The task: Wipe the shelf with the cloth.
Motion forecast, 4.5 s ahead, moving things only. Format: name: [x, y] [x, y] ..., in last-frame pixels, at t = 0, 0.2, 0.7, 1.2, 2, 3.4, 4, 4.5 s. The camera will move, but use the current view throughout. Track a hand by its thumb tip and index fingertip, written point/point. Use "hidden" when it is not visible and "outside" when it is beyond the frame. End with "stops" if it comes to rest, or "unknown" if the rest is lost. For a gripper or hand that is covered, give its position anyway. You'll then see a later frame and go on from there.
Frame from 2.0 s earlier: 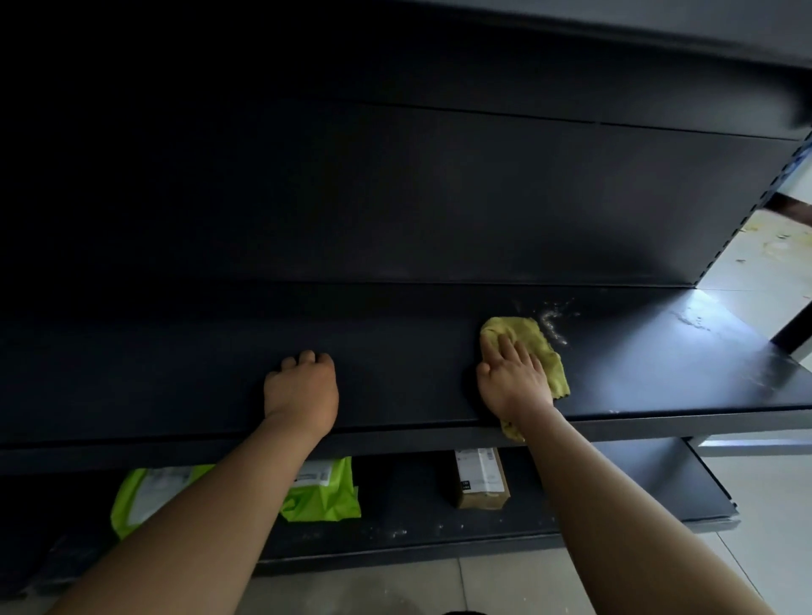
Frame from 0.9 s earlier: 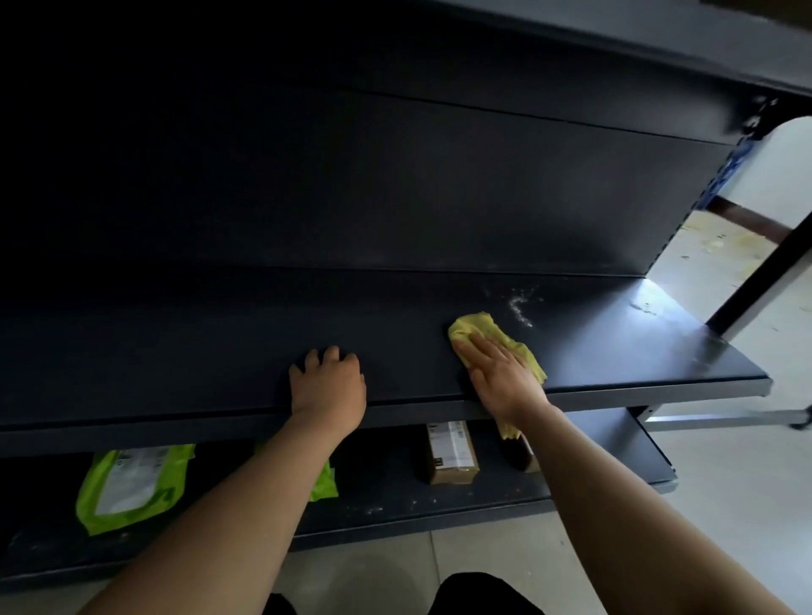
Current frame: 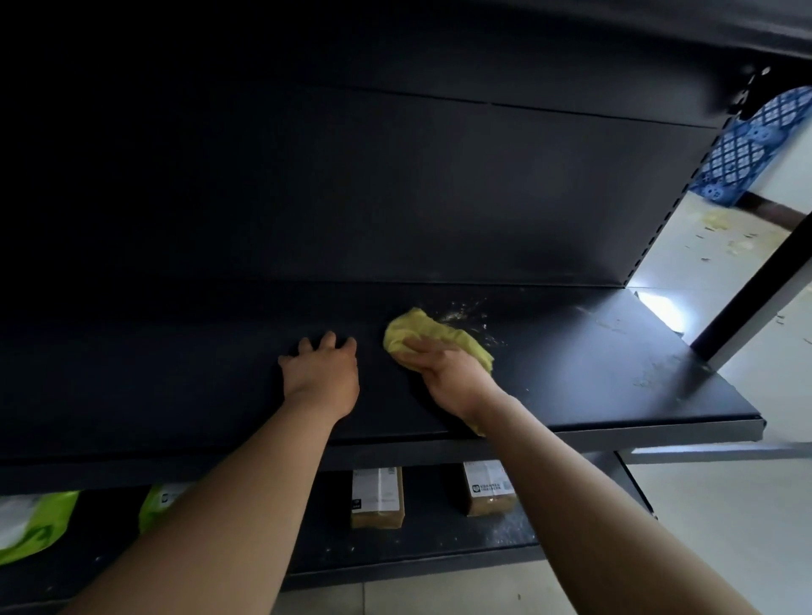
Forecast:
yellow-green cloth: [438, 347] [428, 324] [407, 306] [499, 313] [547, 364] [591, 340] [511, 302] [591, 314]
left hand: [352, 363]/[351, 333] [358, 349]/[357, 323] [359, 347]/[360, 317] [357, 343]/[358, 318] [360, 365]/[368, 334] [466, 334]/[458, 318] [472, 326]/[465, 308] [461, 337]/[462, 305]
right hand: [425, 363]/[397, 351] [414, 333]/[388, 315] [382, 315]/[369, 293] [462, 309]/[469, 291] [506, 358]/[511, 330] [567, 341]/[557, 315] [491, 305]/[477, 285] [563, 306]/[564, 290]

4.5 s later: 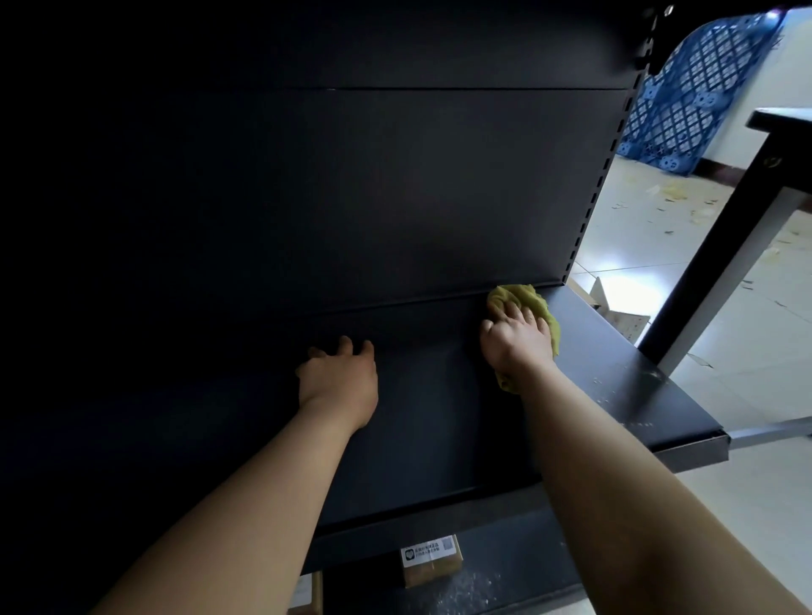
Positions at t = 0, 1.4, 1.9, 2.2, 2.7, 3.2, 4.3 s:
yellow-green cloth: [523, 325] [659, 385] [720, 443] [649, 403] [549, 346] [600, 323] [601, 310]
left hand: [365, 377]/[366, 336] [480, 392]/[472, 355] [487, 382]/[473, 355] [488, 382]/[476, 354] [493, 368]/[478, 344] [491, 355]/[482, 330] [480, 341]/[472, 320]
right hand: [488, 320]/[492, 299] [622, 379]/[607, 349] [704, 400]/[685, 385] [639, 400]/[615, 367] [547, 366]/[520, 340] [581, 343]/[559, 310] [597, 321]/[585, 303]

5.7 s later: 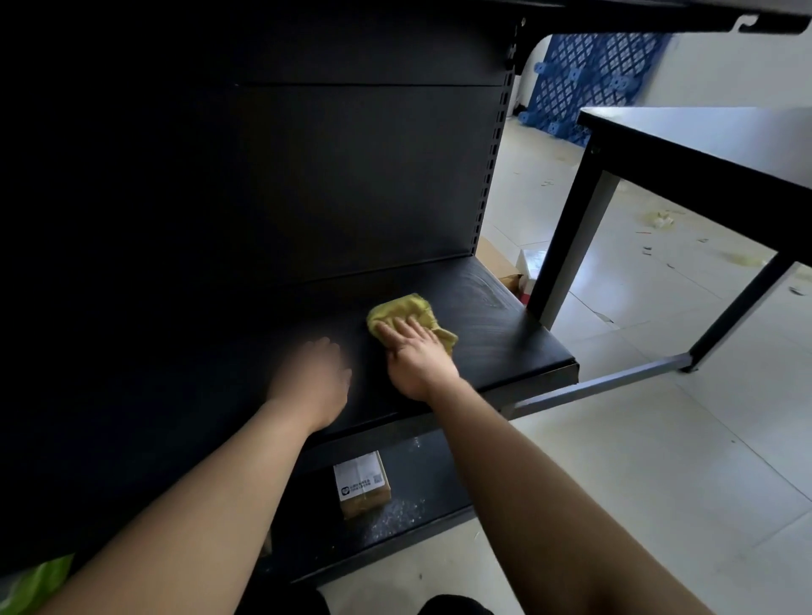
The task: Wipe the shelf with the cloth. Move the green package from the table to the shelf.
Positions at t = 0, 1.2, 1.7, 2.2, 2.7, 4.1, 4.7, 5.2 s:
yellow-green cloth: [410, 325] [434, 289] [387, 336] [371, 361] [519, 326] [525, 323] stops
left hand: [348, 363]/[336, 340] [346, 361]/[336, 332] [289, 395]/[279, 370] [275, 409]/[271, 390] [378, 373]/[372, 361] outside unknown
right hand: [389, 347]/[380, 316] [418, 305]/[407, 281] [373, 359]/[356, 336] [366, 391]/[346, 373] [498, 336]/[489, 317] outside unknown

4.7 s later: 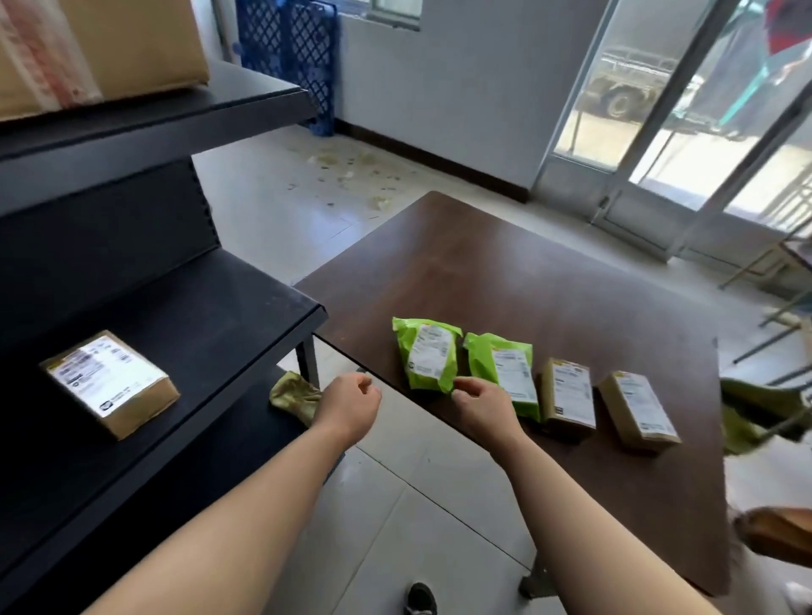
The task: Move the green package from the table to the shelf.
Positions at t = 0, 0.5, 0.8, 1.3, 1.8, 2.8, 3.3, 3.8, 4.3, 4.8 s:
green plastic package: [426, 354] [426, 354] [432, 354] [433, 357] [443, 364] [435, 337] [421, 351] [413, 376] [376, 395] [311, 525]
green plastic package: [504, 374] [504, 374] [504, 374] [504, 374] [504, 372] [506, 353] [492, 356] [488, 379] [447, 374] [376, 445]
left hand: [374, 386]/[379, 387] [420, 360]/[402, 360] [420, 353]/[400, 352] [425, 349]/[419, 352] [430, 350]/[426, 356] [426, 347]/[435, 349] [401, 354]/[396, 339] [394, 381]/[402, 378] [360, 403]/[364, 403] [289, 559]/[283, 543]
right hand: [456, 393]/[454, 379] [480, 359]/[481, 353] [463, 360]/[464, 351] [461, 357]/[454, 349] [488, 382]/[503, 355] [508, 370]/[506, 337] [493, 377]/[492, 343] [487, 401]/[489, 365] [446, 406]/[451, 363] [395, 494]/[377, 440]

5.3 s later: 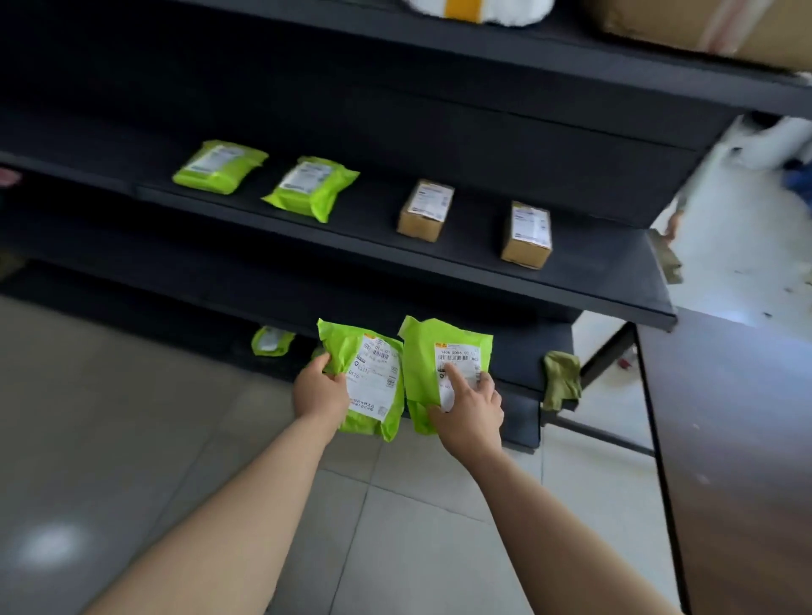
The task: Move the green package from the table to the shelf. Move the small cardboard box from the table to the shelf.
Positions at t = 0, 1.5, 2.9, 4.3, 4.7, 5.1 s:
green plastic package: [363, 378] [225, 306] [260, 286] stops
green plastic package: [447, 372] [276, 294] [318, 298] stops
left hand: [337, 372]/[327, 349] [191, 294]/[193, 282] [257, 291]/[247, 273] [252, 257]/[253, 261] [296, 268]/[305, 270] [424, 388]/[431, 392]
right hand: [431, 403]/[447, 362] [257, 303]/[274, 284] [298, 301]/[315, 289] [281, 272]/[293, 273] [314, 307]/[331, 307] [439, 469]/[466, 468]

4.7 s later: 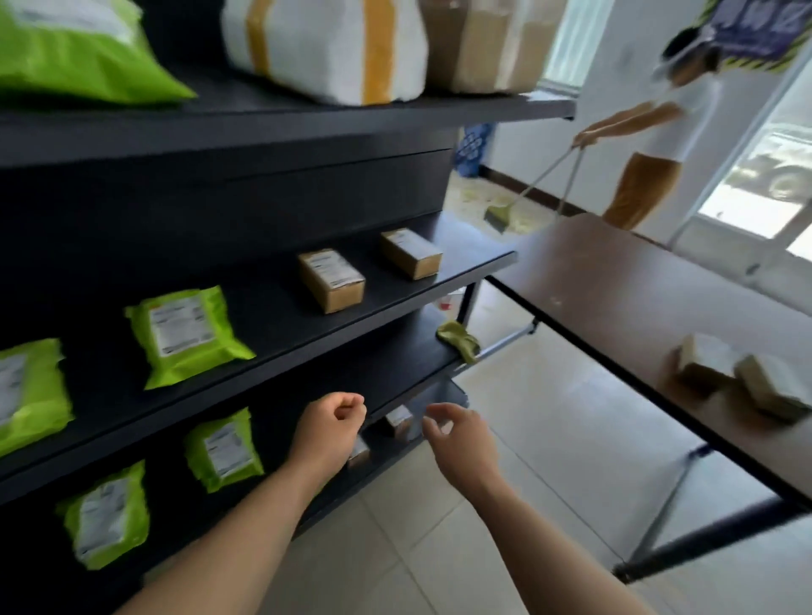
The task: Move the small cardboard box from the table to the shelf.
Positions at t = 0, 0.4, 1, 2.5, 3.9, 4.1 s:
small cardboard box: [705, 360] [705, 360] [705, 360] [714, 356] [593, 337] [550, 350]
small cardboard box: [774, 385] [774, 385] [774, 385] [782, 384] [644, 328] [601, 333]
left hand: [361, 403]/[365, 398] [592, 380]/[592, 379] [751, 364]/[746, 364] [746, 378]/[726, 345] [635, 348]/[598, 316] [594, 362]/[554, 330]
right hand: [428, 416]/[425, 406] [655, 411]/[644, 401] outside/[807, 407] [806, 377]/[807, 373] [666, 342]/[655, 312] [624, 349]/[612, 316]

